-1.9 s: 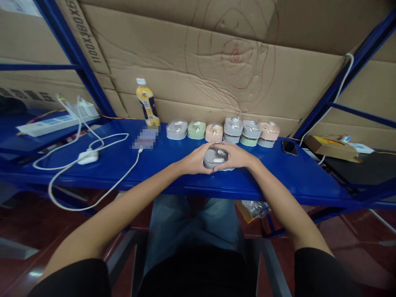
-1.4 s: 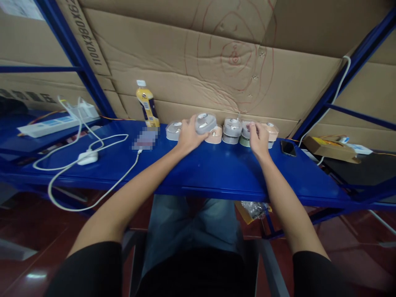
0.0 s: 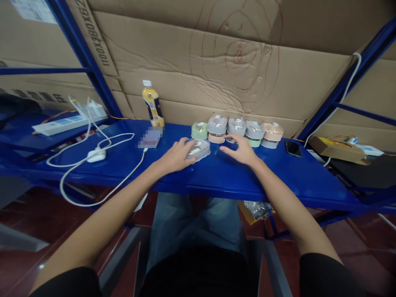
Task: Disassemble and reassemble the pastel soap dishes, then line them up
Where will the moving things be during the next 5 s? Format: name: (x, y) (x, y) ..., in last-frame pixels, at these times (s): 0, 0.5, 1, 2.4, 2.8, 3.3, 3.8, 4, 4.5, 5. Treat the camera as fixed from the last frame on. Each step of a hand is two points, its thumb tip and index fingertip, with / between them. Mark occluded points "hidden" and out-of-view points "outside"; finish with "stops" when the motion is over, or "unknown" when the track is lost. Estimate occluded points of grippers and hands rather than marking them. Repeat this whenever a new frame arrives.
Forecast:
grey soap dish with clear lid: (218, 125) (218, 125) (218, 125) (218, 125) (218, 125) (218, 125) (214, 123) (205, 123) (202, 122) (202, 122)
grey soap dish with clear lid: (199, 149) (220, 154) (216, 148) (222, 155) (213, 141) (200, 121) (196, 121) (187, 121) (183, 121) (183, 121)
green soap dish with clear lid: (200, 131) (200, 131) (200, 131) (200, 131) (200, 131) (200, 131) (197, 134) (188, 133) (183, 134) (183, 134)
peach soap dish with clear lid: (217, 139) (217, 139) (217, 139) (217, 139) (217, 139) (217, 139) (213, 137) (204, 137) (201, 137) (201, 137)
grey soap dish with clear lid: (237, 126) (237, 126) (237, 126) (237, 126) (237, 126) (237, 126) (232, 126) (223, 125) stops
grey soap dish with clear lid: (232, 138) (232, 138) (232, 138) (232, 138) (232, 138) (232, 138) (230, 138) (222, 138) stops
grey soap dish with clear lid: (255, 130) (255, 130) (255, 130) (255, 130) (255, 130) (255, 130) (250, 129) (242, 129) (239, 128) (239, 128)
green soap dish with clear lid: (254, 143) (254, 143) (254, 143) (254, 143) (254, 143) (254, 143) (248, 141) (240, 142) (236, 141) (236, 141)
peach soap dish with clear lid: (273, 132) (273, 132) (273, 132) (273, 132) (273, 132) (273, 132) (268, 130) (260, 130) (256, 129) (239, 132)
grey soap dish with clear lid: (270, 144) (270, 144) (270, 144) (270, 144) (270, 144) (270, 144) (265, 142) (258, 142) (255, 139) (255, 139)
left hand: (196, 158)/(198, 144) (214, 168)/(217, 140) (210, 154)/(211, 149) (219, 171)/(219, 140) (210, 152)/(205, 130) (207, 122)/(191, 113) (194, 118)/(189, 114) (183, 117)/(179, 113) (178, 113)/(169, 113) (211, 147)/(210, 126)
right hand: (220, 148)/(222, 140) (216, 157)/(217, 141) (230, 144)/(234, 134) (217, 167)/(211, 147) (236, 133)/(233, 128) unknown

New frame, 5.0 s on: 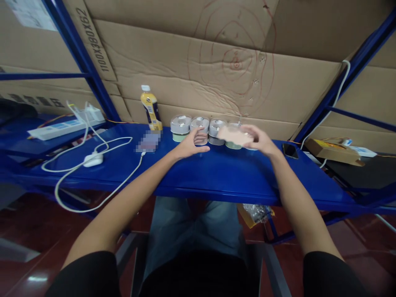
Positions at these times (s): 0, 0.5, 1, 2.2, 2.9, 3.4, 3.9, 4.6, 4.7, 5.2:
peach soap dish with clear lid: (235, 135) (214, 157) (216, 157) (218, 155) (217, 158) (249, 148) (265, 143) stops
grey soap dish with clear lid: (251, 142) (251, 142) (251, 142) (251, 142) (251, 142) (251, 142) (251, 142) (246, 160) (230, 162) (210, 157)
left hand: (209, 151)/(207, 130) (213, 170)/(213, 144) (214, 164)/(218, 157) (219, 168)/(211, 139) (217, 171)/(213, 144) (214, 165)/(213, 149) (214, 164)/(213, 150) (216, 170)/(213, 146) (215, 173)/(213, 144) (211, 166)/(212, 156)
right hand: (242, 145)/(240, 128) (214, 169)/(212, 144) (233, 143)/(236, 134) (215, 164)/(211, 144) (219, 170)/(216, 148) unknown

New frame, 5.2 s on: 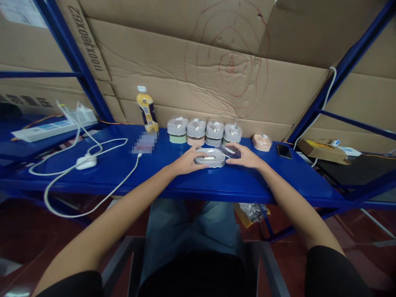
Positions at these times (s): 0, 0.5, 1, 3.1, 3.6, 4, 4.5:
grey soap dish with clear lid: (210, 158) (195, 146) (207, 153) (248, 143) (247, 141) hidden hidden
left hand: (209, 166)/(210, 157) (193, 150)/(190, 149) (205, 158)/(202, 143) (205, 159)/(201, 147) stops
right hand: (225, 162)/(223, 147) (237, 166)/(234, 150) (233, 160)/(232, 141) (243, 145)/(255, 139) (248, 146)/(253, 143) (237, 131)/(245, 133) (232, 133)/(244, 128)

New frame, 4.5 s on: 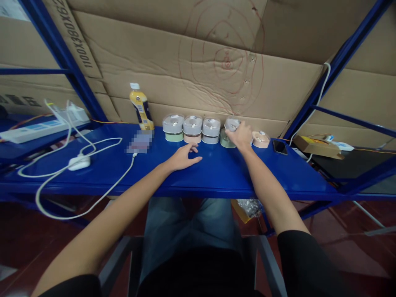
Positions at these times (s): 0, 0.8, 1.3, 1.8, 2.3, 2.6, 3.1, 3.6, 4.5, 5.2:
grey soap dish with clear lid: (233, 127) (203, 156) (206, 152) (199, 149) (207, 154) (207, 154) (207, 154) (262, 129) (263, 133) (263, 133)
green soap dish with clear lid: (227, 139) (227, 139) (227, 139) (227, 139) (227, 139) (227, 139) (227, 139) (227, 139) (231, 149) (209, 158)
left hand: (202, 159)/(199, 148) (204, 169)/(204, 145) (202, 158)/(203, 154) (198, 156)/(196, 140) (207, 168)/(202, 142) (206, 169)/(202, 141) (204, 165)/(199, 141) (201, 155)/(196, 141) (201, 156)/(197, 143) (206, 176)/(207, 146)
right hand: (229, 131)/(241, 125) (201, 170)/(199, 146) (224, 144)/(227, 134) (223, 149)/(223, 134) (205, 165)/(201, 146) (204, 166)/(201, 146) (210, 166)/(205, 144) (256, 133)/(271, 125) (220, 145)/(229, 139) (204, 174)/(201, 149)

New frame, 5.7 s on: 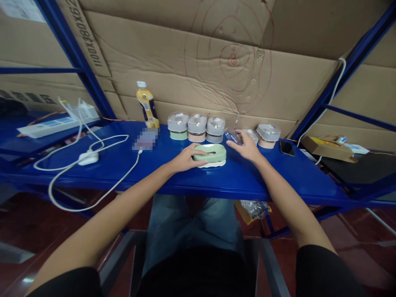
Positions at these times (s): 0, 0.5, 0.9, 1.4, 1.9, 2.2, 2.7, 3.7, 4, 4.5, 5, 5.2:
grey soap dish with clear lid: (216, 126) (216, 126) (216, 126) (216, 126) (216, 126) (216, 126) (216, 126) (213, 127) (207, 150) (211, 158) (197, 143) (206, 148)
green soap dish with clear lid: (210, 153) (207, 151) (207, 153) (208, 153) (211, 154) (217, 155) (231, 137) stops
left hand: (208, 164)/(209, 156) (205, 161)/(202, 139) (209, 168)/(206, 140) (209, 166)/(206, 140) (206, 167)/(206, 144) (204, 159)/(204, 145) (205, 158)/(204, 147) (196, 137)/(201, 136) (205, 157)/(205, 140) (209, 168)/(211, 149) (197, 148)/(193, 144) (204, 156)/(199, 136)
right hand: (226, 142)/(232, 131) (223, 151)/(225, 133) (205, 169)/(201, 144) (206, 167)/(202, 144) (215, 167)/(208, 144) (218, 169)/(223, 145) (237, 143)/(241, 139) (220, 131)/(221, 117) (212, 166)/(207, 142) (220, 152)/(222, 137) (228, 149)/(230, 133) (225, 151)/(227, 133)

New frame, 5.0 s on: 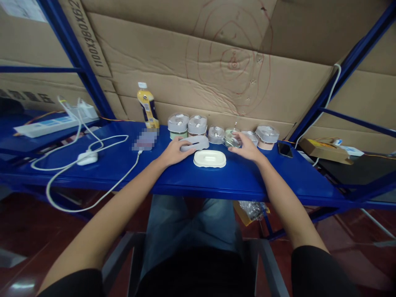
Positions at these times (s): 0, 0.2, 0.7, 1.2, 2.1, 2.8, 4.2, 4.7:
grey soap dish with clear lid: (197, 144) (206, 149) (211, 153) (213, 153) (251, 124) (251, 132) stops
grey soap dish with clear lid: (216, 135) (216, 135) (216, 135) (216, 135) (216, 135) (211, 136) (203, 145) (212, 152)
left hand: (197, 149)/(193, 145) (204, 157)/(200, 137) (211, 168)/(207, 136) (212, 168)/(208, 137) (207, 157)/(203, 142) (207, 158)/(202, 144) (199, 149)/(196, 142) (211, 168)/(206, 138)
right hand: (227, 150)/(229, 135) (224, 152)/(227, 134) (211, 164)/(208, 140) (211, 164)/(205, 144) (246, 130)/(257, 119) (210, 142)/(212, 129) (225, 149)/(228, 135) (213, 166)/(205, 144)

